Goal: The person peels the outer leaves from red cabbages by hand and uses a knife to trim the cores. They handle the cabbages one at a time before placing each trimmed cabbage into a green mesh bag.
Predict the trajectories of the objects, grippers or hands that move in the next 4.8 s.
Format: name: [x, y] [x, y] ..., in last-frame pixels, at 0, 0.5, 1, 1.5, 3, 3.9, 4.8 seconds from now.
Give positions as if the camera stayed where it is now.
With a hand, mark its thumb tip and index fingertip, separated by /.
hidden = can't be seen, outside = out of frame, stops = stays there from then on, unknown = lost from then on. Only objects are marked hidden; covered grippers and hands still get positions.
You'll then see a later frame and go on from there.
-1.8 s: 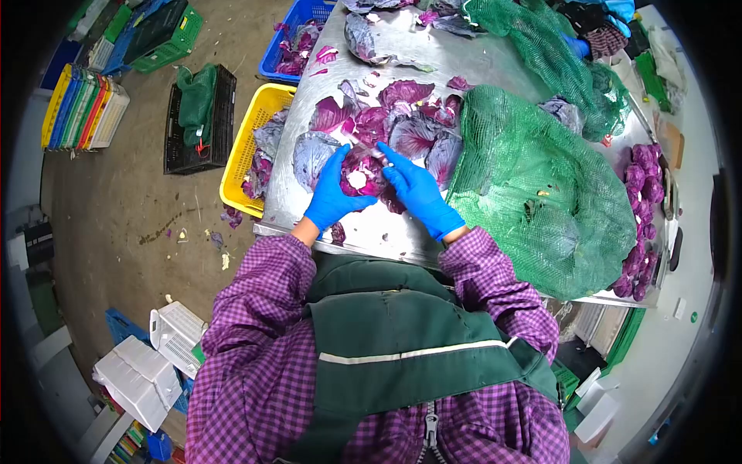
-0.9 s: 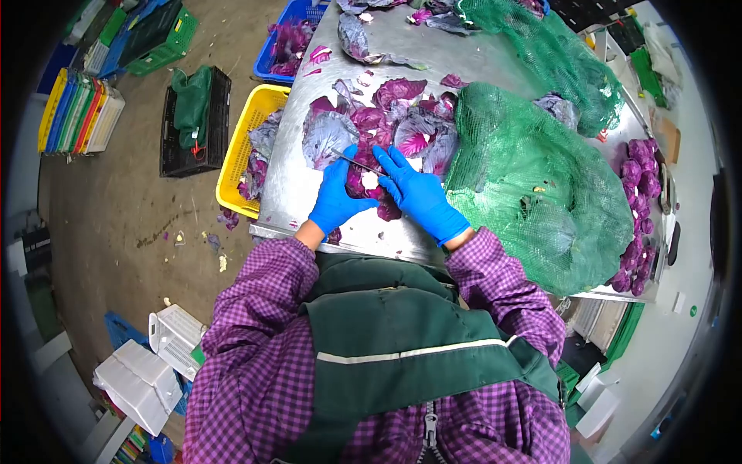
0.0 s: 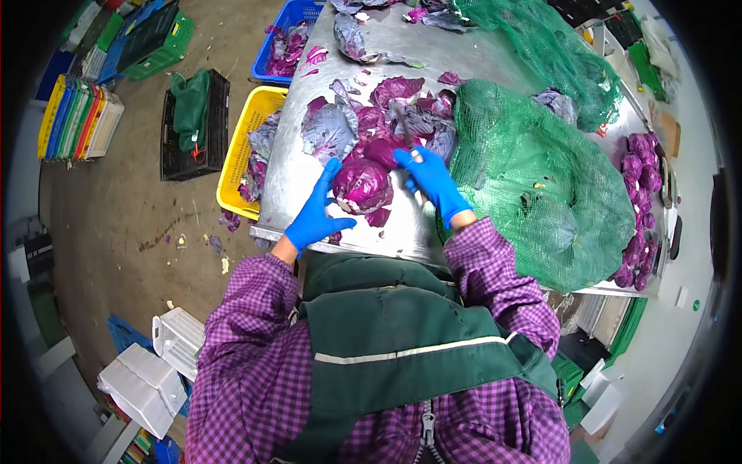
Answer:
red cabbage: [362, 187] [345, 180] [335, 162] [343, 169] [338, 165] [346, 170] [337, 189]
curved knife with wooden handle: [407, 135] [436, 115] [369, 124] [397, 115] [398, 121] [391, 121] [418, 117]
left hand: [356, 222]/[336, 161] [355, 206]/[326, 149] [351, 190]/[306, 134] [357, 199]/[317, 141] [341, 193]/[319, 139] [303, 171]/[328, 149] [322, 200]/[330, 153]
right hand: [395, 154]/[402, 167] [417, 131]/[418, 139] [361, 175]/[370, 143] [375, 136]/[377, 142] [375, 151]/[380, 147] [376, 161]/[369, 134] [413, 145]/[422, 141]

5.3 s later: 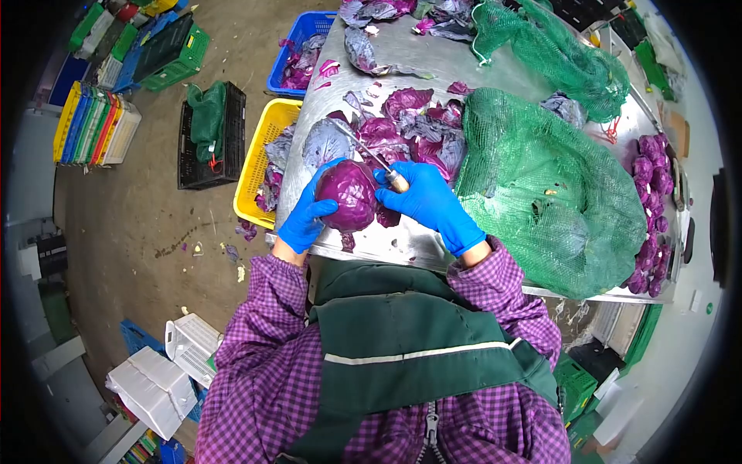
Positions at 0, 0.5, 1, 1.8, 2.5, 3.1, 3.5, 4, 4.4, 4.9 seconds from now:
red cabbage: [347, 196] [331, 181] [335, 187] [336, 184] [346, 192] [383, 169] [477, 180] [607, 225] [615, 238] [617, 247]
curved knife with wooden handle: [371, 155] [407, 138] [433, 143] [364, 174] [375, 174] [435, 151] [523, 172] [578, 266] [593, 269] [586, 273]
pile of loose purple cabbage leaves: [392, 135] [392, 135] [392, 135] [392, 135] [392, 135] [392, 135] [392, 135] [368, 125] [370, 135] [370, 135]
right hand: [378, 196]/[383, 187] [404, 180]/[408, 180] [422, 170]/[427, 170] [383, 204]/[380, 167] [393, 196]/[391, 173] [421, 176]/[406, 163] [518, 200]/[496, 194] [611, 246]/[604, 229] [619, 248]/[610, 225] [605, 243]/[601, 234]

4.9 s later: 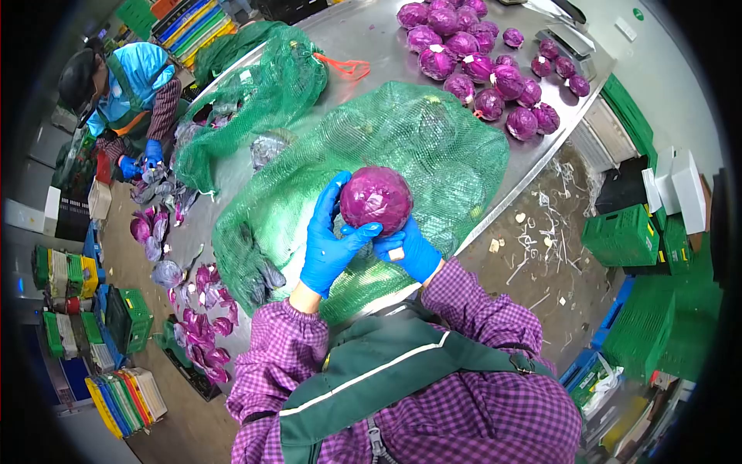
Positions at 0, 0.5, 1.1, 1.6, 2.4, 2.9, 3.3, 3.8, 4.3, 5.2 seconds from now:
red cabbage: [376, 202] [375, 208] [351, 239] [374, 195] [372, 132] [383, 162] [399, 169] [436, 137] [496, 81] hidden
curved knife with wooden handle: [395, 252] [399, 255] [361, 193] [389, 158] [407, 164] [417, 150] [443, 150] [474, 136] [506, 79] [375, 199]
red cabbage with gray outer leaves: [351, 239] [351, 239] [351, 239] [351, 239] [351, 239] [351, 239] [351, 239] [351, 239] [351, 239] [352, 221]
left hand: [378, 227]/[344, 175] [372, 217]/[347, 182] [308, 226]/[321, 218] [315, 226]/[321, 215] [387, 138]/[352, 112] [401, 196]/[359, 133] [413, 202]/[369, 135] [417, 204]/[374, 143] [313, 274]/[299, 268] [337, 241]/[350, 239]
right hand: [390, 197]/[363, 206] [389, 202]/[366, 210] [382, 213]/[352, 227] [408, 180]/[379, 191] [398, 176]/[379, 177] [410, 165]/[411, 175] [421, 181]/[425, 171] [470, 143]/[466, 153] [506, 77]/[498, 66] [373, 222]/[380, 197]

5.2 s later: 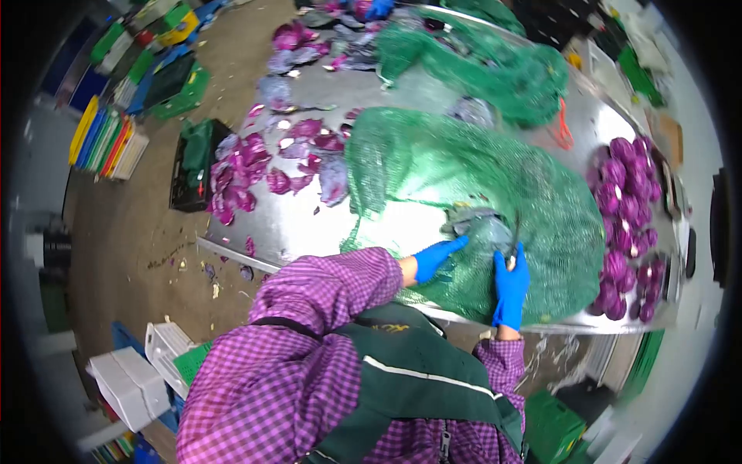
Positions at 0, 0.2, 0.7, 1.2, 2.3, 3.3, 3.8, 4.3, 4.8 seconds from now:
curved knife with wooden handle: [515, 242] [522, 244] [446, 217] [278, 170] [277, 202] [281, 163] [314, 121] [221, 150] [251, 171]
red cabbage with gray outer leaves: [482, 235] [479, 230] [401, 213] [282, 183] [267, 202] [229, 202] [236, 228] [245, 222] [262, 204]
pile of loose purple cabbage leaves: [255, 168] [255, 168] [255, 168] [255, 168] [255, 168] [255, 168] [255, 168] [217, 185] [210, 190]
large gray-green outer cabbage leaves: hidden hidden hidden hidden [261, 140] [261, 140] [271, 147] [212, 156] [191, 180]
left hand: [469, 240]/[465, 243] [465, 225]/[470, 221] [386, 208]/[401, 201] [253, 184]/[262, 170] [257, 198]/[239, 178] [181, 177]/[186, 167] [229, 237]/[202, 210] [238, 229]/[208, 208] [250, 206]/[227, 186]
right hand: [499, 255]/[516, 244] [495, 266]/[512, 251] [404, 258]/[439, 208] [275, 183]/[278, 163] [276, 217]/[281, 209] [269, 192]/[284, 177] [294, 156]/[308, 136] [224, 166]/[231, 145] [252, 185]/[261, 178]

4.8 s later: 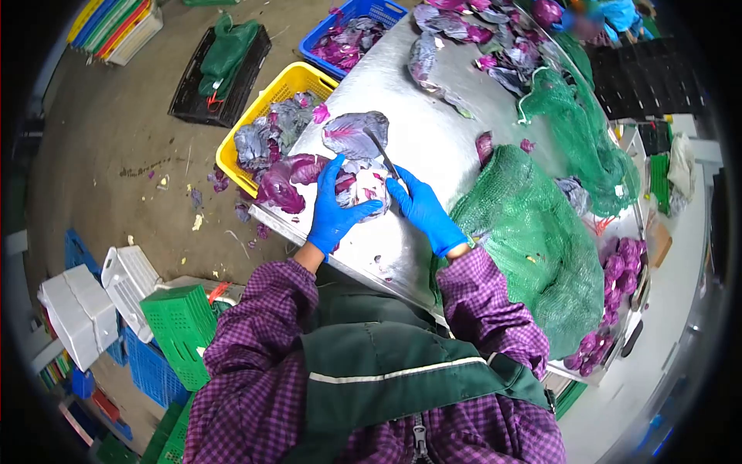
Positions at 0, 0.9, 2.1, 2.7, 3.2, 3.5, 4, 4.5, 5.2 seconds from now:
curved knife with wooden handle: [384, 157] [404, 170] [411, 146] [436, 179] [427, 155] [444, 161] [412, 153] [473, 163] [436, 140]
red cabbage with gray outer leaves: [362, 189] [380, 179] [387, 195] [350, 188] [382, 183] [385, 185] [391, 184] [394, 181] [394, 187]
left hand: [374, 205]/[338, 159] [400, 184]/[372, 144] [385, 227]/[387, 169] [358, 197]/[335, 175] [391, 207]/[368, 151] [391, 212]/[372, 149] [395, 209]/[378, 150] [403, 184]/[370, 152] [396, 206]/[381, 154]
right hand: [388, 182]/[390, 168] [419, 194]/[418, 180] [412, 164]/[413, 158] [444, 185]/[437, 182] [413, 187]/[415, 178] [429, 182]/[439, 170] [412, 177]/[415, 148] [462, 169]/[479, 150] [438, 158]/[434, 152]

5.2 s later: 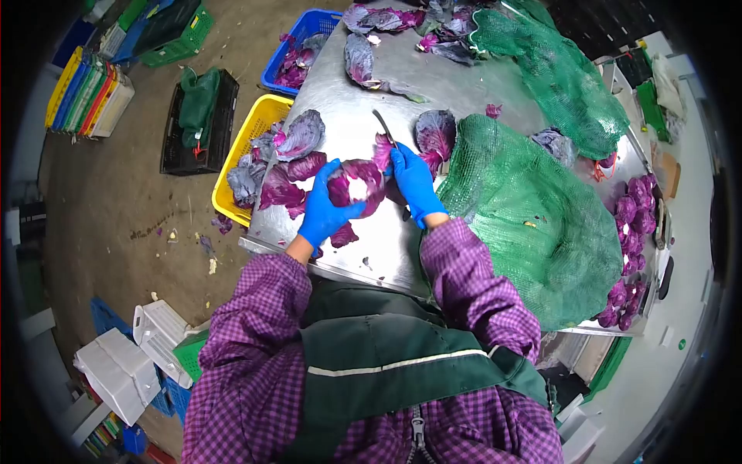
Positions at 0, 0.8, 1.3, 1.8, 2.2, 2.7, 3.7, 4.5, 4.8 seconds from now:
curved knife with wooden handle: [387, 133] [380, 165] [371, 182] [407, 146] [372, 161] [372, 167] [398, 161] [410, 141] [350, 191]
red cabbage with gray outer leaves: [356, 189] [342, 201] [353, 209] [352, 203] [354, 190] [358, 186] [349, 203] [351, 210] [352, 211]
left hand: [362, 206]/[336, 162] [354, 212]/[314, 175] [362, 235]/[339, 178] [363, 229]/[331, 177] [365, 217]/[329, 163] [376, 210]/[339, 162] [355, 209]/[329, 176] [353, 226]/[350, 175] [354, 220]/[352, 171]
right hand: [392, 150]/[390, 145] [371, 197]/[377, 184] [371, 191]/[372, 184] [402, 173]/[412, 159] [378, 190]/[383, 166] [376, 188]/[385, 163] [380, 195]/[384, 196] [404, 170]/[404, 162] [367, 213]/[362, 185]

